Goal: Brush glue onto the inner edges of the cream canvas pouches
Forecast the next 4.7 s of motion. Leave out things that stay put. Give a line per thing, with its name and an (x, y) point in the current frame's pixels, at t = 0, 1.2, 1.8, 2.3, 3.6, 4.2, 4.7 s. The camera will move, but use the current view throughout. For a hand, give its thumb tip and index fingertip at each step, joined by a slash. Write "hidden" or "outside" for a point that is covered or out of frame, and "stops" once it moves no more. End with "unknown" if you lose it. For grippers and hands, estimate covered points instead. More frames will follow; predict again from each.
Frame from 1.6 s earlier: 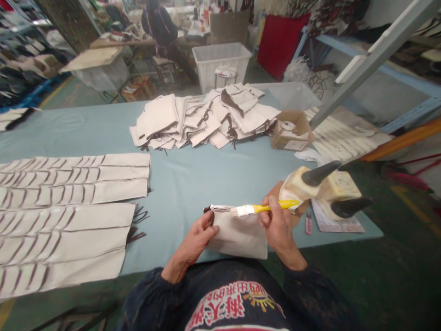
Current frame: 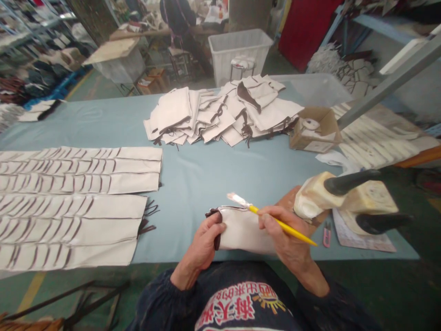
yellow-handled glue brush: (270, 219) (263, 216) (254, 242) (294, 223) (269, 233) (267, 212) (280, 212)
cream canvas pouch with brown trim: (243, 230) (239, 227) (247, 224) (242, 222) (236, 212) (236, 213) (229, 202)
left hand: (229, 226)/(235, 218) (227, 224)/(230, 217) (225, 223)/(231, 212) (226, 234)/(236, 233) (228, 220)/(228, 222) (229, 222)/(228, 225) (208, 196)/(213, 189)
right hand: (261, 215)/(256, 218) (257, 214)/(250, 215) (245, 238)/(237, 238) (290, 217)/(279, 222) (258, 223)/(251, 231) (265, 205)/(256, 212) (284, 204)/(274, 209)

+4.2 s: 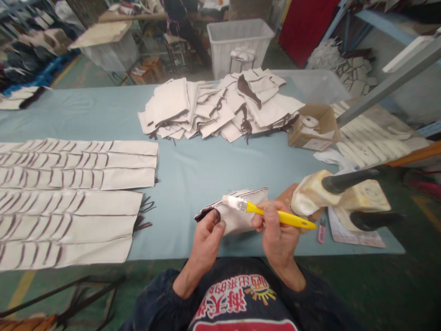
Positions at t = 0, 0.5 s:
yellow-handled glue brush: (269, 212) (282, 212)
cream canvas pouch with brown trim: (236, 211) (229, 201)
left hand: (229, 221)/(227, 224) (207, 194)/(212, 186)
right hand: (268, 205)/(258, 212) (287, 204)/(276, 209)

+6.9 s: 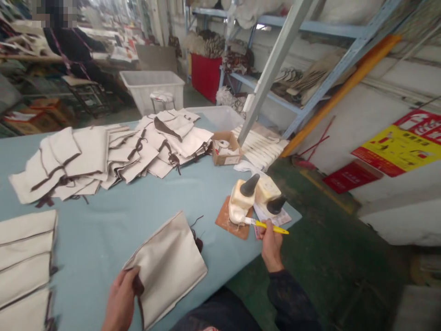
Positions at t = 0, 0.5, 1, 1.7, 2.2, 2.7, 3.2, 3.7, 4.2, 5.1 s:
yellow-handled glue brush: (265, 225) (250, 216) (252, 222) (255, 232) (255, 231) (259, 226) (258, 235) (203, 268) (195, 284) (200, 281)
cream canvas pouch with brown trim: hidden (168, 272) (169, 270) (173, 270) (174, 268) (176, 265) (178, 265) (150, 281) stops
right hand: (267, 217)/(261, 223) (246, 210)/(244, 216) unknown

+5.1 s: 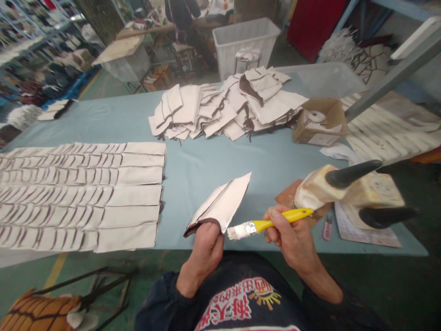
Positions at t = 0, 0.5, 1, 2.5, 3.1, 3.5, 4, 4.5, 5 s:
yellow-handled glue brush: (270, 222) (261, 216) (275, 224) (260, 231) (252, 223) (267, 225) (258, 234) (270, 231) (273, 225)
cream canvas pouch with brown trim: (220, 206) (236, 230) (243, 237) (236, 234) (231, 228) (236, 234) (229, 235) (217, 202) (222, 198)
left hand: (217, 231)/(220, 244) (226, 229)/(233, 224) (227, 233)/(234, 230) (218, 222)/(237, 229) (228, 223)/(231, 223) (228, 231)/(234, 228) (226, 235)/(234, 236) (221, 227)/(225, 236) (222, 224)/(227, 232)
right hand: (268, 209)/(263, 223) (257, 211)/(253, 219) (263, 218)/(256, 224) (255, 230)/(248, 229) (242, 218)/(240, 225) (252, 218)/(249, 223) (250, 228)/(244, 233) (258, 222)/(253, 230) (261, 213)/(254, 223)

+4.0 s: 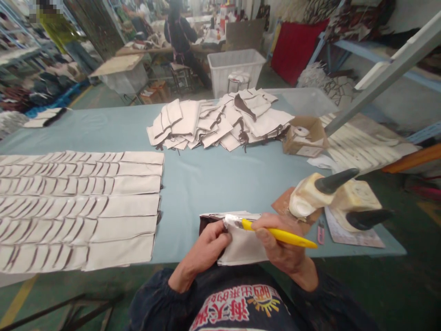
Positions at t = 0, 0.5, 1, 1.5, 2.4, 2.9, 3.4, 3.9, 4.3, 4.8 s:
yellow-handled glue brush: (269, 232) (278, 230) (279, 225) (272, 219) (264, 214) (265, 201) (271, 202) (264, 210) (281, 203) (272, 219)
cream canvas pouch with brown trim: (237, 238) (223, 207) (227, 204) (228, 202) (227, 219) (232, 209) (244, 224) (238, 225) (228, 210) (225, 205)
left hand: (235, 238)/(242, 239) (227, 232)/(231, 241) (228, 229)/(233, 237) (229, 230)/(233, 239) (211, 226)/(210, 226) (227, 214)/(225, 220) (229, 217)/(231, 220) (232, 221)/(233, 224) (225, 223)/(223, 236) (226, 228)/(231, 236)
right hand: (261, 226)/(255, 232) (266, 222)/(262, 231) (268, 215)/(262, 224) (264, 211)/(260, 222) (262, 202)/(260, 214) (262, 195)/(259, 205) (260, 198)/(255, 203) (255, 205)/(251, 213) (274, 197)/(266, 203) (261, 211)/(257, 220)

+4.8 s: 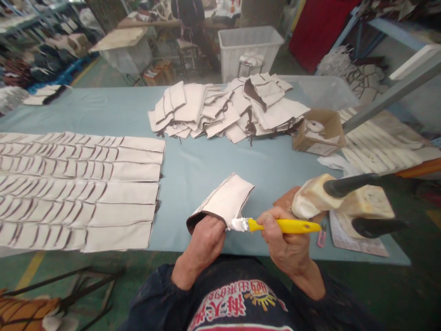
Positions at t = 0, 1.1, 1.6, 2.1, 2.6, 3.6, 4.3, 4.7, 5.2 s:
yellow-handled glue brush: (274, 225) (277, 219) (232, 180) (243, 187) (260, 202) (280, 225) (296, 236) (271, 246) (272, 246)
cream canvas pouch with brown trim: (223, 202) (225, 202) (224, 215) (230, 215) (237, 220) (241, 229) (235, 214) (227, 203) (225, 203)
left hand: (223, 227)/(228, 236) (222, 230)/(230, 235) (226, 236)/(233, 246) (227, 217)/(233, 206) (227, 212)/(236, 205) (230, 222)/(239, 219) (222, 222)/(221, 237) (223, 223)/(231, 231) (223, 226)/(229, 236)
right hand: (263, 216)/(257, 225) (273, 208)/(267, 222) (230, 181)/(225, 180) (238, 184)/(234, 184) (251, 196)/(243, 204) (263, 213)/(252, 219) (280, 225)/(270, 227) (256, 231)/(251, 244) (260, 230)/(253, 243)

